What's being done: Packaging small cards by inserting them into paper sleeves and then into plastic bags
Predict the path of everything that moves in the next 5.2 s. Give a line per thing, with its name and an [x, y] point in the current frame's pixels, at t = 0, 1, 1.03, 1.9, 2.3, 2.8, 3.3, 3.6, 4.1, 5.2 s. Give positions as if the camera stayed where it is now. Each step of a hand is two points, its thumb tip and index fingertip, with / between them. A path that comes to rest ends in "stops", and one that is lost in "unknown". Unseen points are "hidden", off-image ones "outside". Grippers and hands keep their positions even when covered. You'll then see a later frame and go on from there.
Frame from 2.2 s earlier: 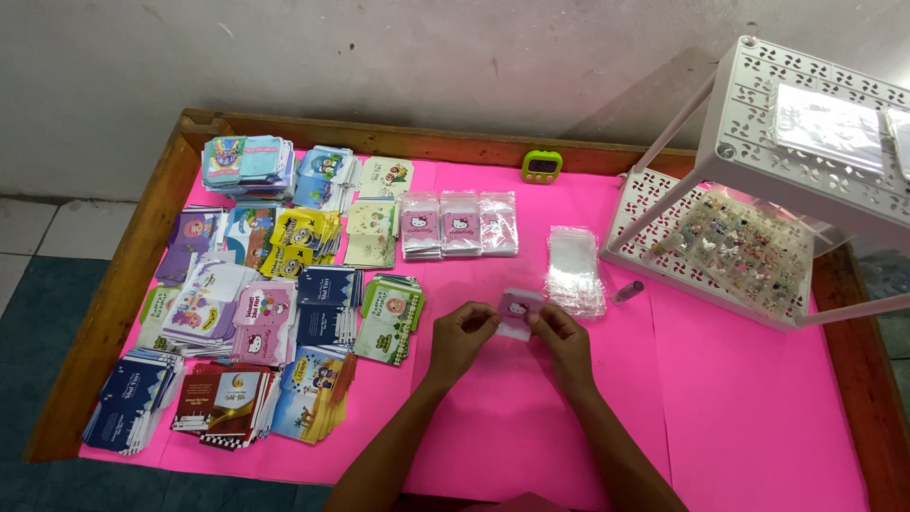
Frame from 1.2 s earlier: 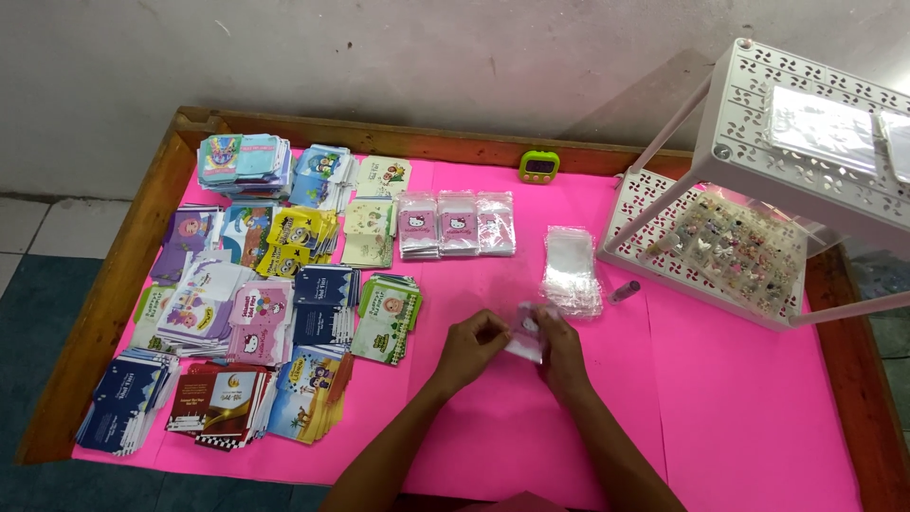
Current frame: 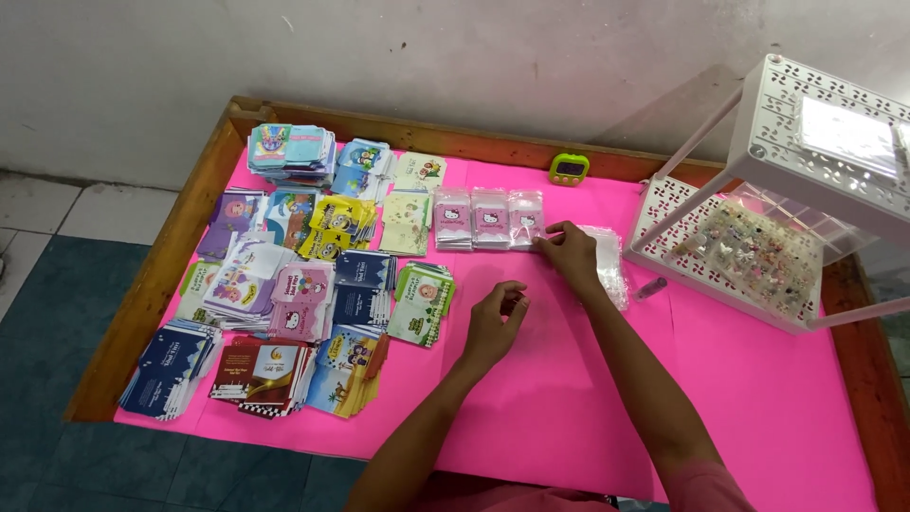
green printed paper sleeve with white back: [419, 303] [419, 303] [419, 303] [429, 287] [427, 287] [450, 276] [521, 314] stops
small purple glue applicator: [651, 289] [651, 289] [651, 289] [651, 289] [651, 289] [651, 289] [651, 289] [653, 290] [564, 345] [546, 353]
left hand: [524, 300]/[525, 288] [451, 299]/[426, 285] [451, 299]/[426, 287] [445, 286]/[436, 286] [441, 292]/[439, 296] [450, 271]/[446, 273] [530, 303]/[525, 288] [538, 324]/[536, 303] [522, 324]/[532, 311] [523, 327]/[526, 312]
right hand: [536, 242]/[548, 234] [538, 334]/[537, 332] [539, 334]/[538, 332] [540, 334]/[539, 332] [538, 335]/[539, 331] [540, 334]/[539, 331] [642, 294]/[682, 291] [643, 287]/[666, 285] [549, 337]/[558, 326] [532, 346]/[540, 343]

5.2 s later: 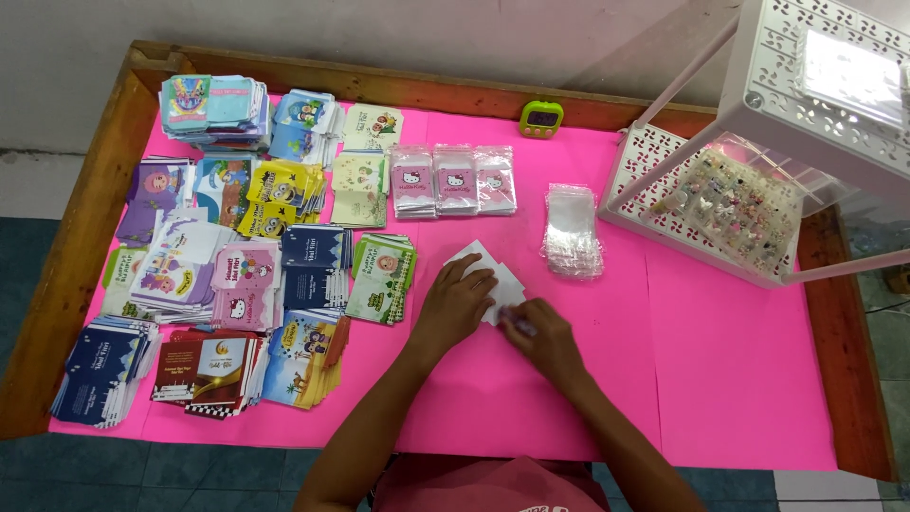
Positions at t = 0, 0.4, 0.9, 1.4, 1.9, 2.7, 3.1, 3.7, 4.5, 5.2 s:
small purple glue applicator: [518, 323] [512, 276] [511, 272] [521, 316] [531, 304] [511, 276] [512, 277] [503, 336] [521, 290] [513, 278]
right hand: [501, 320]/[509, 316] [497, 273]/[507, 269] [496, 269]/[507, 265] [507, 313]/[515, 309] [519, 302]/[528, 297] [497, 272]/[507, 268] [499, 273]/[509, 268] [490, 332]/[497, 328] [508, 290]/[518, 285] [498, 275]/[510, 270]

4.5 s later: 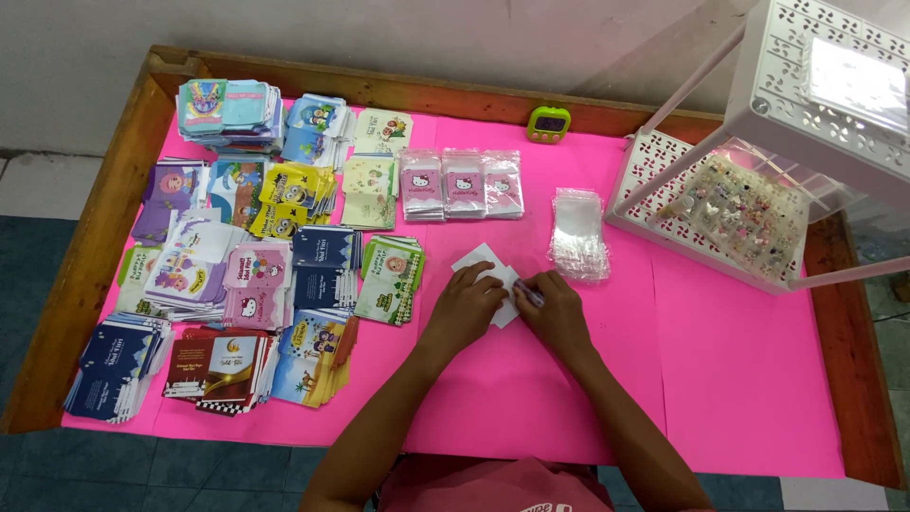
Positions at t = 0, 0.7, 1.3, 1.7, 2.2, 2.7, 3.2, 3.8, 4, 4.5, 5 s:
green printed paper sleeve with white back: [489, 284] [490, 284] [492, 285] [491, 283] [489, 285] [490, 284] [492, 284] [499, 284] [503, 283] stops
small purple glue applicator: [529, 293] [521, 281] [517, 330] [536, 307] [523, 286] [525, 284] [535, 308] [564, 303] [612, 276] [642, 243] [633, 241]
left hand: [500, 301]/[503, 296] [500, 301]/[504, 297] [498, 302]/[504, 293] [499, 301]/[503, 289] [500, 302]/[504, 290] [499, 301]/[502, 290] [500, 301]/[502, 290] [500, 301]/[510, 289] [500, 302]/[517, 288] [510, 331]/[515, 295] [507, 316]/[512, 298]
right hand: [516, 293]/[526, 288] [506, 278]/[518, 273] [506, 328]/[514, 324] [520, 310]/[529, 307] [510, 285]/[520, 280] [511, 282]/[522, 279] [523, 308]/[533, 303] [546, 298]/[554, 293] [600, 274]/[608, 265] [623, 246]/[647, 236] [530, 310]/[536, 303]

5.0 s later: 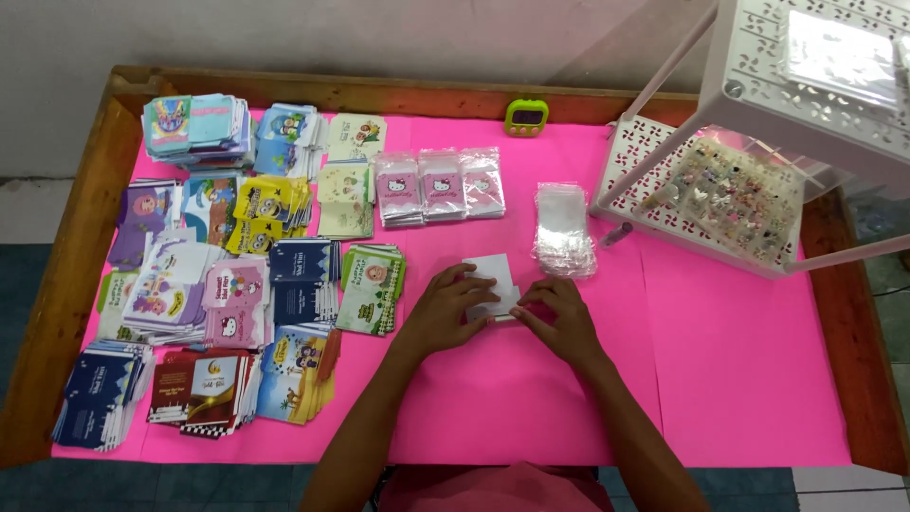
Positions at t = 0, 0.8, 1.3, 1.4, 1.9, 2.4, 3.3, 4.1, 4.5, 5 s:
left hand: [490, 319]/[495, 299] [484, 319]/[494, 317] [483, 321]/[495, 320] [484, 324]/[494, 320] [483, 324]/[493, 320] [483, 325]/[494, 318] [470, 326]/[491, 316] [467, 324]/[490, 316] [467, 326]/[486, 312] [466, 328]/[490, 303]
right hand: [513, 311]/[519, 303] [514, 310]/[522, 310] [510, 316]/[520, 307] [510, 316]/[519, 307] [509, 316]/[519, 307] [513, 316]/[525, 310] [486, 335]/[500, 352] [527, 321]/[539, 335] [478, 332]/[491, 344] [529, 322]/[539, 334]

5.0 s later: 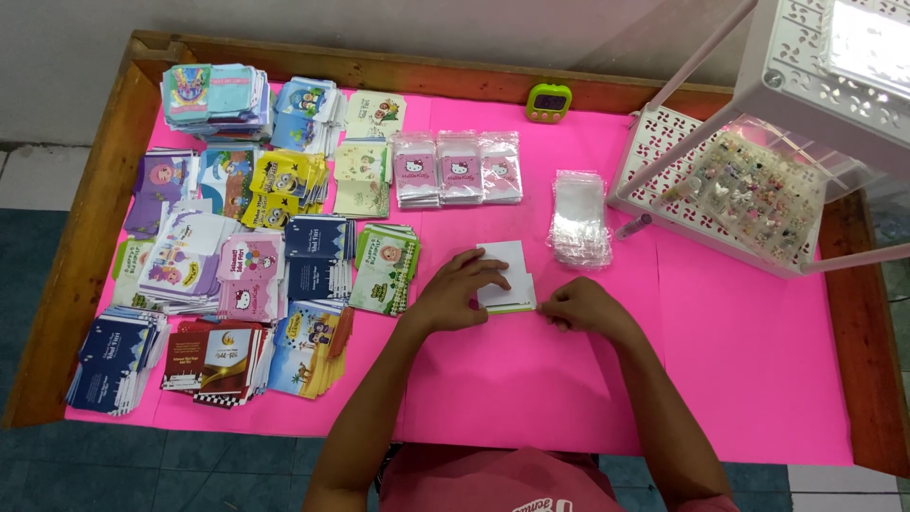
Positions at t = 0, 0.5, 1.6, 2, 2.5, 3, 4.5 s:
green printed paper sleeve with white back: [505, 277] [502, 275] [505, 297] [503, 300] [495, 295] stops
left hand: [479, 314]/[504, 290] [481, 316]/[505, 283] [515, 293]/[519, 269] [512, 288]/[515, 280] [509, 290]/[516, 279] [506, 294]/[516, 281] [500, 297]/[509, 282]
right hand: [542, 311]/[552, 324] [509, 316]/[523, 329] [528, 298]/[528, 274] [529, 300]/[530, 280] [533, 297]/[526, 279] [532, 298]/[523, 279] [542, 295]/[541, 287]

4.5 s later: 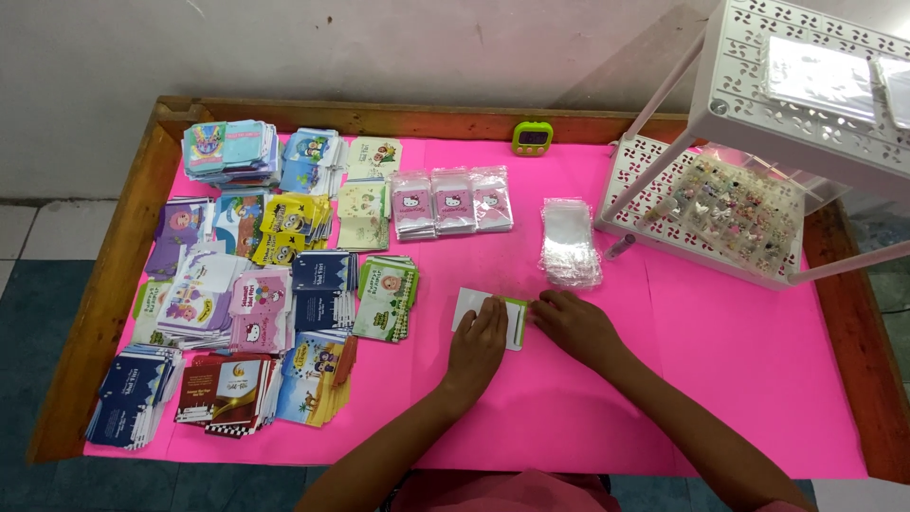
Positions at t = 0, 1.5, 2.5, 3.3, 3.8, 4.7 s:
green printed paper sleeve with white back: [489, 319] [489, 318] [488, 319] [495, 323] [511, 260] [525, 265]
left hand: [496, 321]/[503, 305] [495, 320]/[499, 303] [496, 318]/[503, 301] [489, 306]/[492, 286] [485, 290]/[471, 261] [498, 288]/[501, 287]
right hand: [536, 318]/[535, 310] [525, 305]/[537, 312] [521, 304]/[533, 312] [516, 321]/[526, 310] [534, 289]/[530, 285] [542, 278]/[520, 311]

